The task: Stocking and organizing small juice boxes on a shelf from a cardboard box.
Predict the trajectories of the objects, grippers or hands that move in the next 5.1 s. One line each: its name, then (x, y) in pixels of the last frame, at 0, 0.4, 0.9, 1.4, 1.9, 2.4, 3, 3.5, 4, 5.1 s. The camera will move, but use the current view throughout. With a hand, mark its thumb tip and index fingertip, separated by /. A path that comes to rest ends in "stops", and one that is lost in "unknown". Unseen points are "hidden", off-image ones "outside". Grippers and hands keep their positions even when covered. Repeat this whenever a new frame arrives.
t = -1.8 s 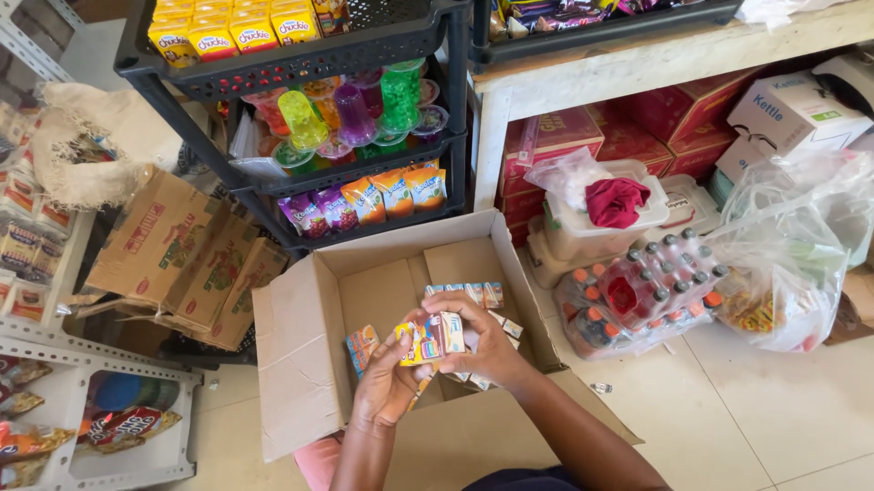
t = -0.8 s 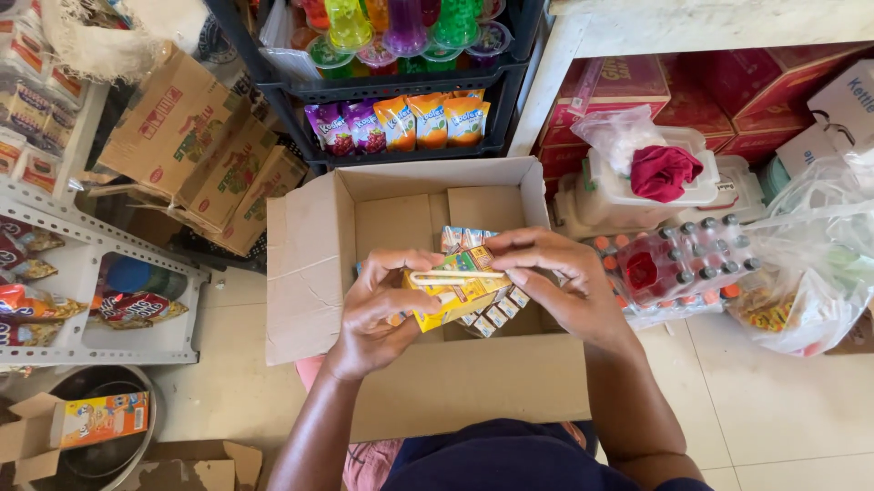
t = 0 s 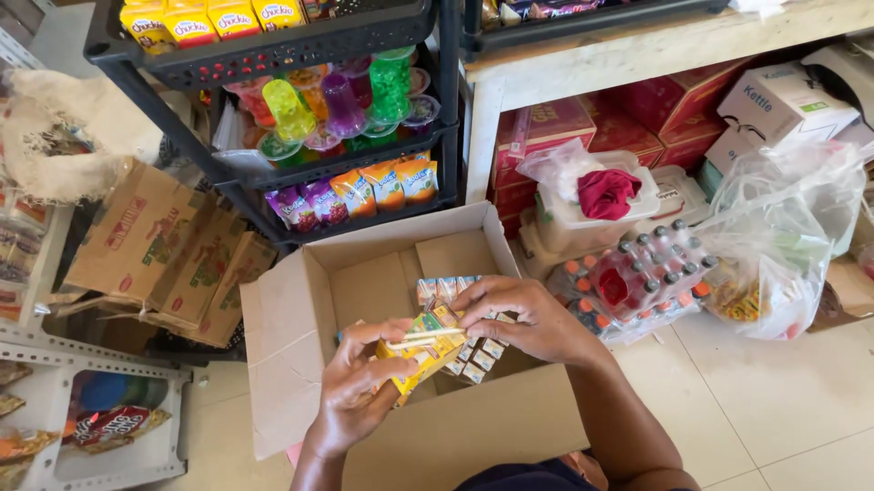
yellow Chuckie drink carton: (423, 348) (428, 346) (418, 344) (438, 279) (421, 218) outside outside outside hidden hidden
left hand: (411, 377)/(416, 372) (415, 377)/(419, 370) (420, 366)/(423, 323) (409, 307)/(399, 277) (408, 243)/(386, 193) outside outside outside outside (407, 369)/(409, 360)
right hand: (471, 332)/(464, 324) (476, 315)/(479, 314) (440, 366)/(432, 321) (445, 302)/(437, 277) (436, 229)/(430, 194) outside (342, 7)/outside (345, 6)/(346, 0) (335, 11)/(355, 19) (470, 313)/(466, 309)

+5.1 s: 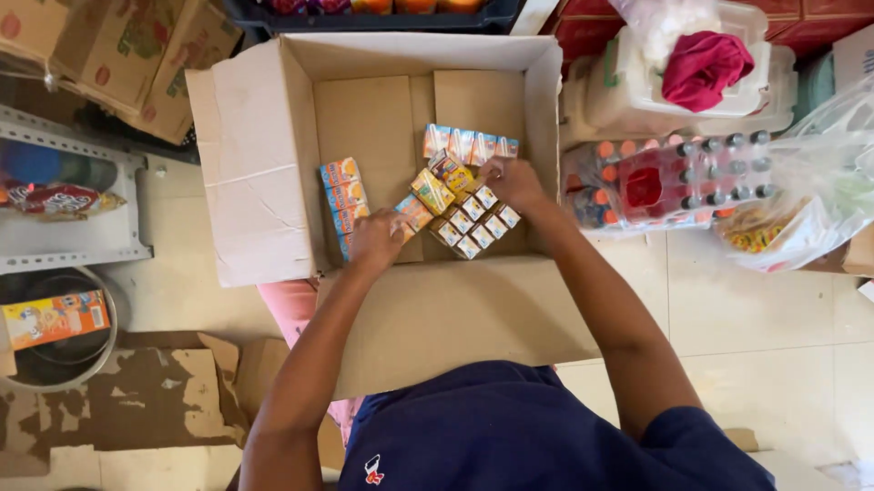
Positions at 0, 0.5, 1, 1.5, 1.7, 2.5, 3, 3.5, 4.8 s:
yellow Chuckie drink carton: (432, 192) (426, 174) (425, 165) (417, 186) (400, 180) (373, 168) (298, 156) (330, 147) (398, 110)
left hand: (399, 229)/(403, 220) (404, 233)/(408, 224) (403, 230)/(408, 219) (418, 209)/(415, 164) (407, 199)/(399, 175) (378, 175)/(366, 169) (281, 158)/(306, 150) (338, 152)/(344, 133) (405, 125)/(394, 93)
right hand: (487, 179)/(483, 172) (423, 199)/(449, 167) (437, 175)/(447, 158) (434, 175)/(429, 180) (443, 169)/(427, 161) (410, 197)/(416, 189) (442, 185)/(434, 175) (411, 148)/(414, 105) (445, 155)/(451, 142)

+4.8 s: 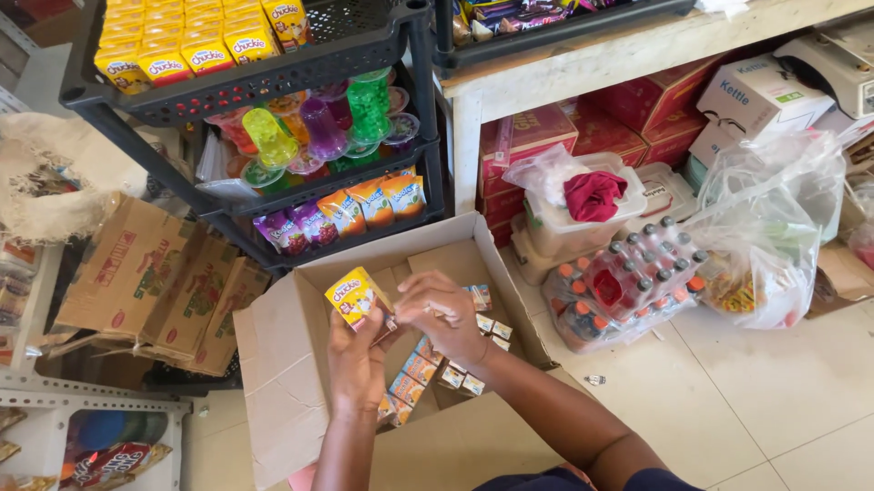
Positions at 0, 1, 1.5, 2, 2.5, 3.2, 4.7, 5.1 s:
yellow Chuckie drink carton: (361, 303) (419, 294) (425, 293) (399, 259) (360, 160) (291, 23) hidden hidden
left hand: (372, 311)/(363, 296) (427, 325)/(409, 297) (402, 332)/(399, 318) (393, 270)/(367, 216) (349, 173)/(338, 133) (279, 20)/(262, 1) unknown
right hand: (394, 319)/(397, 311) (444, 276)/(413, 279) (441, 266)/(413, 278) (408, 240)/(386, 227) (378, 169)/(371, 140) (306, 26)/(304, 5) (394, 151)/(406, 151) (436, 353)/(449, 336)

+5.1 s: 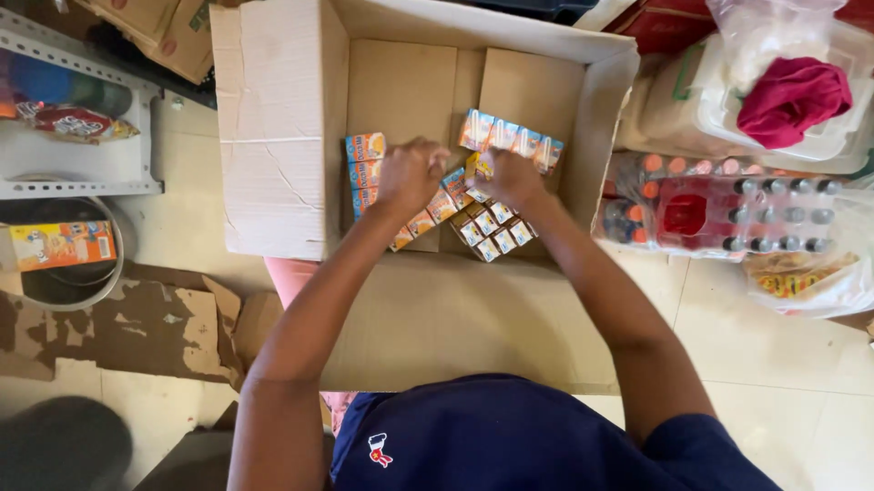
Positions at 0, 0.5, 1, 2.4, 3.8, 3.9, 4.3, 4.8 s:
yellow Chuckie drink carton: (479, 169) (473, 167) (459, 158) (422, 209) (356, 155) (297, 144) (299, 171) (300, 183)
clear plastic wrapper: hidden hidden (477, 166) (467, 170) (475, 178) (544, 180) (510, 150) (434, 138)
left hand: (439, 162)/(445, 157) (429, 198)/(434, 191) (436, 129)/(461, 139) (430, 217)/(439, 151) (357, 134)/(374, 101) (308, 122)/(333, 93) (279, 127)/(326, 101) (291, 142)/(327, 104)
right hand: (470, 180)/(493, 163) (475, 180)/(489, 158) (469, 183)/(476, 145) (472, 165)/(470, 151) (545, 203)/(555, 201) (586, 201)/(600, 197) (549, 172)/(560, 160) (441, 138)/(478, 109)

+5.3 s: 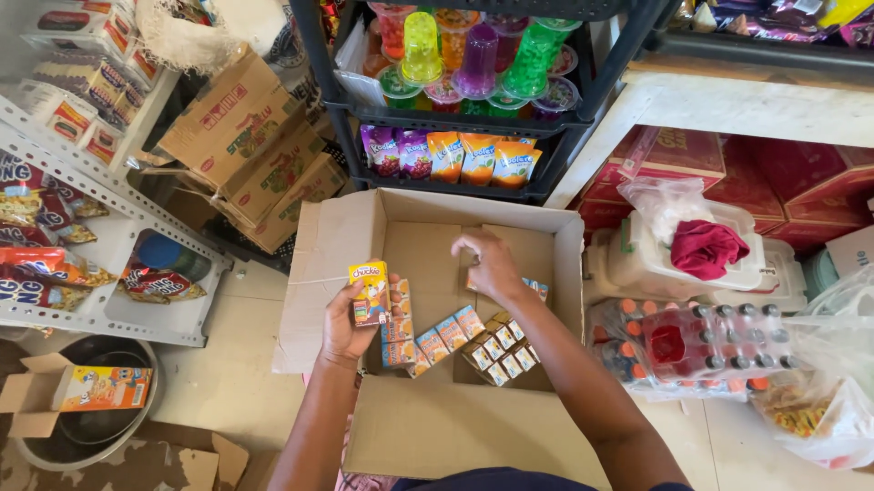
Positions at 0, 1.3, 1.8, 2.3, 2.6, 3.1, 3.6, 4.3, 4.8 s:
yellow Chuckie drink carton: (369, 293) (399, 302) (393, 308) (405, 301) (411, 284) (414, 277) (400, 274) (442, 255) (481, 237)
clear plastic wrapper: hidden (459, 248) (519, 276) (493, 274) (485, 285) (461, 253) hidden hidden hidden
left hand: (356, 281)/(378, 263) (393, 292)/(412, 266) (389, 299)/(406, 275) (389, 286)/(415, 270) (403, 272)/(419, 253) (401, 258)/(422, 256) (379, 253)/(407, 249) (442, 242)/(440, 222) (481, 262)/(475, 206)
right hand: (476, 260)/(456, 249) (451, 260)/(473, 247) (506, 257)/(516, 249) (503, 268)/(505, 272) (498, 294)/(478, 277) (473, 259)/(472, 241) (486, 235)/(484, 216) (479, 249)/(465, 229) (487, 261)/(474, 253)

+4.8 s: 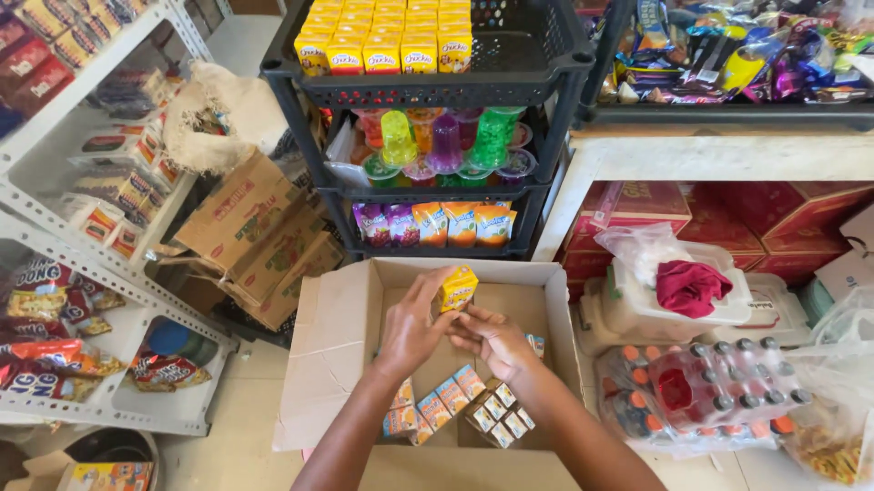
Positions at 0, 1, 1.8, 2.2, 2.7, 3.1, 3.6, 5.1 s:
yellow Chuckie drink carton: (457, 289) outside (458, 47) (461, 44) hidden hidden hidden hidden
orange and blue juice box multipack: (400, 409) (400, 409) (400, 409) (400, 409) (400, 409) (400, 409) (410, 333) (426, 256)
left hand: (456, 311)/(444, 262) outside (451, 47)/(451, 30) (440, 44)/(440, 33) (469, 221)/(453, 221) (457, 383)/(455, 383) (412, 387)/(405, 362) (412, 345)/(462, 344)
right hand: (468, 312)/(457, 307) (488, 16)/outside (471, 62)/(476, 54) (475, 60)/(477, 60) (537, 232)/(550, 238) (525, 376)/(522, 371) (498, 400)/(495, 397) (485, 300)/(483, 293)

